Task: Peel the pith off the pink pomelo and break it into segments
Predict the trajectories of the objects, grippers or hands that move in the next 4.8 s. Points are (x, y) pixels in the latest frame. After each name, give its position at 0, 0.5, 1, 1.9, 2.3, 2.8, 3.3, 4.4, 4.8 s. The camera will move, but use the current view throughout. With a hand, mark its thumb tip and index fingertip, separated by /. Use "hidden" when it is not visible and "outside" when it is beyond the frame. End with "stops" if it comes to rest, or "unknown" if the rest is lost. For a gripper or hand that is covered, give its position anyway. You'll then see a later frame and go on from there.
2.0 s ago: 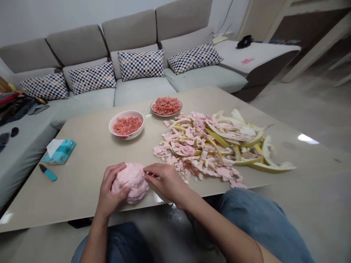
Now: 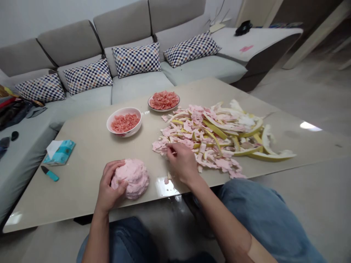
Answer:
left hand: (127, 179)/(124, 166) (127, 171)/(127, 164) (125, 173)/(127, 168) (123, 173)/(126, 168) (122, 175)/(126, 169) (123, 172)/(123, 164) (119, 172)/(122, 166) (114, 172)/(118, 166) (119, 171)/(123, 165)
right hand: (169, 150)/(164, 148) (165, 154)/(159, 151) (145, 176)/(143, 176) (148, 172)/(145, 172) (180, 153)/(172, 149) (148, 179)/(144, 173) (148, 176)/(145, 175) (159, 167)/(155, 159) (147, 176)/(143, 176)

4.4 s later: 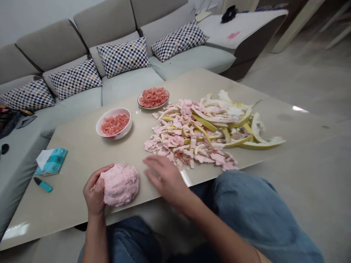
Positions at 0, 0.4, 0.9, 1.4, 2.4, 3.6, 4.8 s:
right hand: (149, 168)/(144, 160) (139, 177)/(135, 178) (139, 177)/(133, 174) (139, 167)/(136, 168) (133, 183)/(130, 180) (136, 178)/(130, 176) (149, 156)/(146, 158)

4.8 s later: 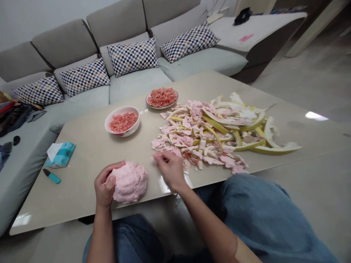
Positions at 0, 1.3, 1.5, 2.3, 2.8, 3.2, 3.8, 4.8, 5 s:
peeled pink pomelo: (129, 182) (131, 181) (130, 182) (125, 185) (121, 183) (125, 183) (120, 179) (129, 176) (129, 176)
left hand: (116, 175)/(121, 167) (116, 171)/(121, 166) (115, 174)/(120, 168) (106, 176)/(115, 169) (101, 174)/(109, 168) (107, 176)/(115, 168) (96, 169)/(96, 162) (130, 176)/(124, 160) (129, 176)/(123, 160)
right hand: (159, 154)/(155, 155) (147, 171)/(145, 172) (146, 175)/(144, 175) (148, 168)/(148, 169) (145, 170)/(140, 169) (144, 178)/(144, 179) (137, 173)/(138, 174) (172, 140)/(176, 141) (159, 154)/(157, 149)

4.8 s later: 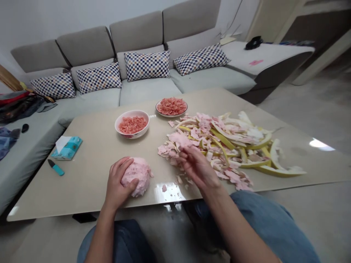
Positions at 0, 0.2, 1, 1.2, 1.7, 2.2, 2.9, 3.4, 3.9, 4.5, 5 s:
left hand: (136, 177)/(132, 161) (135, 177)/(131, 160) (129, 173)/(123, 161) (135, 178)/(128, 163) (131, 173)/(114, 158) (132, 173)/(118, 159) (133, 173)/(117, 159) (136, 173)/(120, 159) (130, 172)/(115, 159) (132, 173)/(117, 159) (130, 171)/(115, 158)
right hand: (183, 147)/(186, 149) (168, 159)/(166, 154) (148, 179)/(146, 162) (152, 184)/(148, 165) (152, 184)/(145, 176) (153, 181)/(146, 178) (155, 179)/(152, 175) (159, 178)/(158, 180) (178, 163)/(171, 160) (154, 181)/(155, 187) (155, 177)/(154, 181)

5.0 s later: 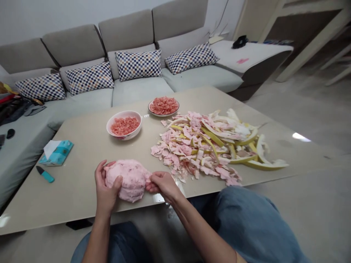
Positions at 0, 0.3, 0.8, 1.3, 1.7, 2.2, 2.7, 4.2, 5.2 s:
peeled pink pomelo: (128, 180) (124, 180) (121, 179) (124, 180) (125, 180) (125, 180) (126, 180) (118, 180) (120, 180)
left hand: (122, 174)/(106, 161) (115, 173)/(103, 162) (107, 170)/(105, 161) (117, 172)/(107, 158) (118, 173)/(107, 158) (120, 172)/(109, 157) (121, 173)/(109, 157) (107, 170)/(100, 160) (109, 171)/(101, 159)
right hand: (148, 178)/(147, 182) (164, 172)/(160, 173) (152, 174)/(146, 170) (143, 176)/(139, 173) (144, 177)/(140, 175) (146, 174)/(142, 175) (145, 178)/(142, 179) (167, 157)/(159, 152) (136, 180)/(135, 183)

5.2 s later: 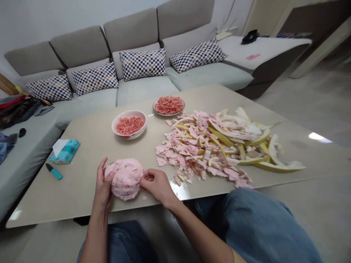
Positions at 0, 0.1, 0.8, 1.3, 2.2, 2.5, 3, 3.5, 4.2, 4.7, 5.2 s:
left hand: (115, 170)/(107, 158) (114, 170)/(106, 158) (110, 170)/(109, 162) (122, 176)/(118, 165) (123, 177)/(118, 164) (123, 179)/(118, 165) (121, 179)/(117, 165) (121, 178)/(117, 165) (120, 180)/(117, 166) (121, 181)/(117, 166) (124, 179)/(120, 165)
right hand: (141, 180)/(141, 182) (141, 180)/(141, 182) (140, 175)/(136, 172) (141, 169)/(140, 174) (147, 173)/(144, 173) (136, 179)/(138, 180) (137, 177)/(137, 174) (143, 166)/(140, 167) (173, 151)/(169, 147) (132, 187)/(131, 185) (137, 188)/(136, 189)

